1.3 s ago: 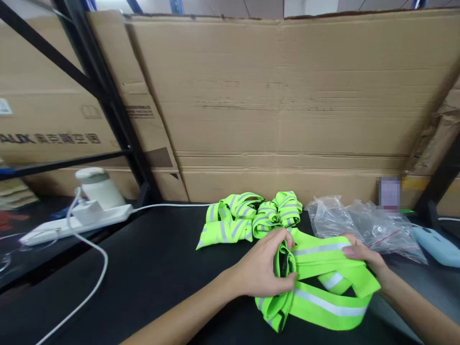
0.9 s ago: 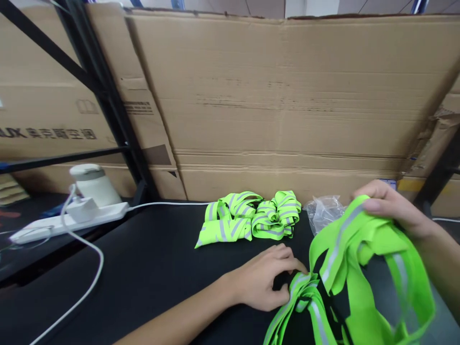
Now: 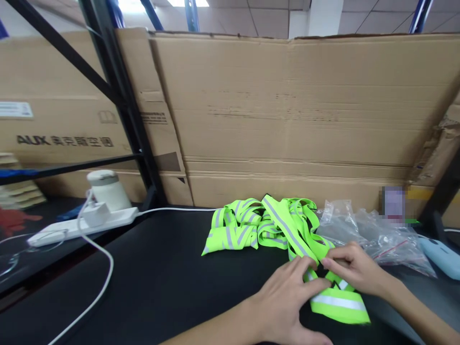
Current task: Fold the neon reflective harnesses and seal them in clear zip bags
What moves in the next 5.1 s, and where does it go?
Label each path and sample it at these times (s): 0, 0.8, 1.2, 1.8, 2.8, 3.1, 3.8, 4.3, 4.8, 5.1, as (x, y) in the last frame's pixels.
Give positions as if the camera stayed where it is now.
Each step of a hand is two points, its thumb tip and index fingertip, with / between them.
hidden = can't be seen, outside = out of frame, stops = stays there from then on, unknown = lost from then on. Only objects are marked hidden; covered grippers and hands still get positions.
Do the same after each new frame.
neon green reflective harness: (309, 257) (300, 245) (301, 254) (297, 262) (301, 272) (315, 269) (308, 254) (295, 253) (294, 250) (296, 248)
left hand: (329, 344)/(330, 285) (269, 235)/(273, 239) (243, 242)/(245, 256) (241, 253)/(237, 260) (264, 310)/(268, 272) (322, 301)/(324, 264) (332, 304)/(342, 285) (326, 339)/(329, 298) unknown
right hand: (321, 263)/(330, 278) (348, 260)/(342, 257) (375, 282)/(366, 272) (391, 316)/(363, 287) (399, 323)/(381, 288) (391, 300)/(377, 265) (365, 260)/(360, 242) (315, 278)/(324, 277) (306, 295)/(310, 295) (301, 299)/(313, 298)

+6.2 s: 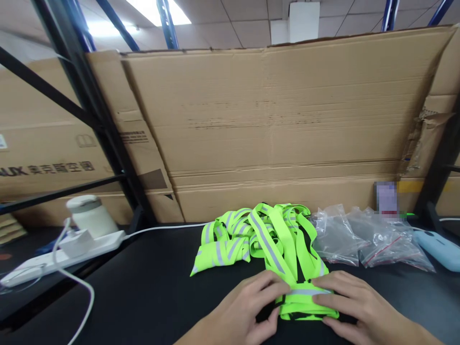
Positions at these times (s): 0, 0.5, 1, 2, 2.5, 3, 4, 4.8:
neon green reflective harness: (295, 268) (297, 266) (297, 266) (302, 286) (304, 293) (305, 286) (306, 300) (302, 298)
left hand: (274, 311)/(292, 299) (290, 312)/(298, 287) (289, 301)/(297, 276) (293, 304)/(295, 307) (293, 303)/(294, 307) (295, 320)/(292, 295) (291, 302)/(284, 291) (291, 302)/(289, 299)
right hand: (330, 315)/(312, 303) (330, 319)/(310, 283) (334, 307)/(310, 275) (317, 304)/(317, 299) outside/(311, 314) (321, 308)/(314, 294) (321, 329)/(316, 294) (323, 311)/(315, 281)

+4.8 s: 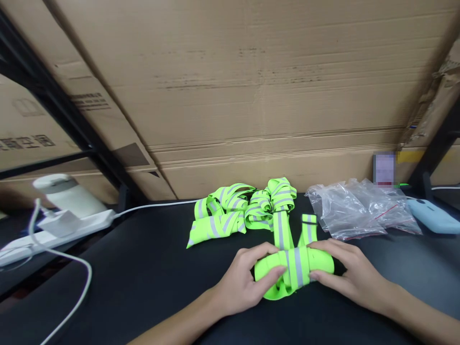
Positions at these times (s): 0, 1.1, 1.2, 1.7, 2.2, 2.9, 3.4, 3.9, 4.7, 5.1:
neon green reflective harness: (295, 264) (297, 287) (298, 292) (295, 292) (300, 292) (313, 266) (306, 265) (304, 262) (288, 251) (352, 191)
left hand: (284, 268)/(282, 265) (297, 246)/(286, 228) (300, 246)/(291, 228) (294, 238)/(282, 243) (310, 267)/(307, 263) (310, 288)/(316, 267) (308, 290)/(315, 280) (307, 284)/(304, 281) (255, 244)/(271, 232) (312, 243)/(311, 243)
right hand: (314, 274)/(307, 249) (316, 277)/(296, 269) (316, 288)/(296, 273) (306, 298)/(298, 273) (302, 279)/(309, 285) (312, 272)/(304, 253) (315, 287)/(302, 257) (305, 282)/(293, 252) (296, 264)/(292, 244) (369, 180)/(349, 185)

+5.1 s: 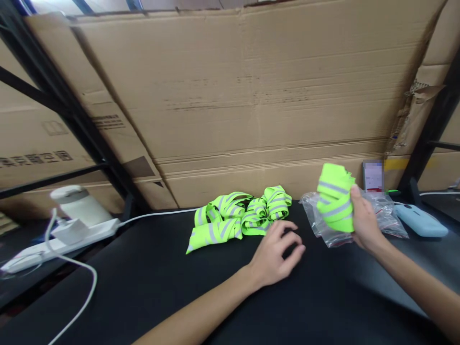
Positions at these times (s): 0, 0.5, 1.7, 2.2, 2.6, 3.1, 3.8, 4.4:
neon green reflective harness: (336, 197) hidden (316, 235) (315, 243) (315, 251) (307, 265) (304, 264) (305, 245)
clear plastic zip bag: (325, 224) (317, 209) (287, 220) (290, 221) (281, 216) (271, 207) (273, 203) (271, 202)
left hand: (300, 246)/(300, 247) (306, 211)/(307, 193) (281, 247)/(282, 249) (274, 245)/(282, 242) (273, 240)/(281, 240) (270, 242)/(288, 227) (279, 250)/(299, 236) (277, 247)/(294, 230)

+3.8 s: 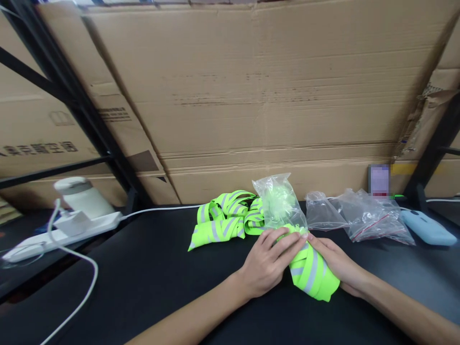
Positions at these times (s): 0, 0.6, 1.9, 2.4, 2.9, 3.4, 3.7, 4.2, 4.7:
neon green reflective harness: (310, 266) (311, 247) (304, 257) (308, 244) (311, 242) (310, 242) (312, 240) (302, 233) (299, 241)
clear plastic zip bag: (280, 203) (278, 202) (277, 206) (301, 200) (300, 204) (290, 208) (295, 207) (296, 209) (290, 219)
left hand: (285, 251)/(306, 238) (283, 248)/(301, 231) (301, 246)/(310, 248) (286, 239)/(276, 226) (298, 248)/(293, 223) (290, 242)/(296, 240) (301, 258)/(302, 241) (294, 241)/(288, 227) (286, 240)/(287, 243)
right hand: (307, 235)/(296, 246) (312, 227)/(301, 224) (301, 249)/(303, 220) (312, 230)/(306, 224) (316, 222)/(308, 221) (317, 221)/(313, 212) (321, 221)/(318, 209) (310, 235)/(311, 213) (300, 249)/(307, 217)

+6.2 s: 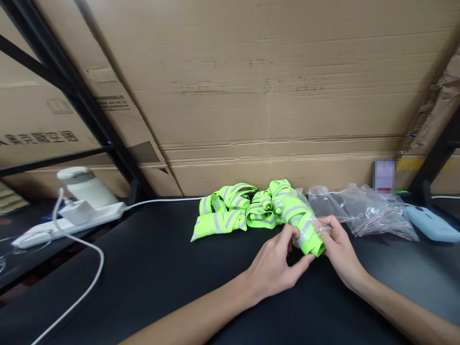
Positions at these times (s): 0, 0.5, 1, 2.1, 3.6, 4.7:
clear plastic zip bag: (300, 220) (298, 222) (296, 226) (298, 238) (301, 235) (303, 233)
left hand: (310, 260)/(300, 243) (292, 237)/(285, 240) (289, 243)/(286, 250) (295, 258)/(294, 244) (288, 250)/(294, 258) (283, 251)/(291, 253)
right hand: (315, 223)/(316, 226) (302, 253)/(306, 220) (306, 242)/(309, 233) (308, 251)/(301, 244) (320, 256)/(310, 255) (314, 278)/(308, 257)

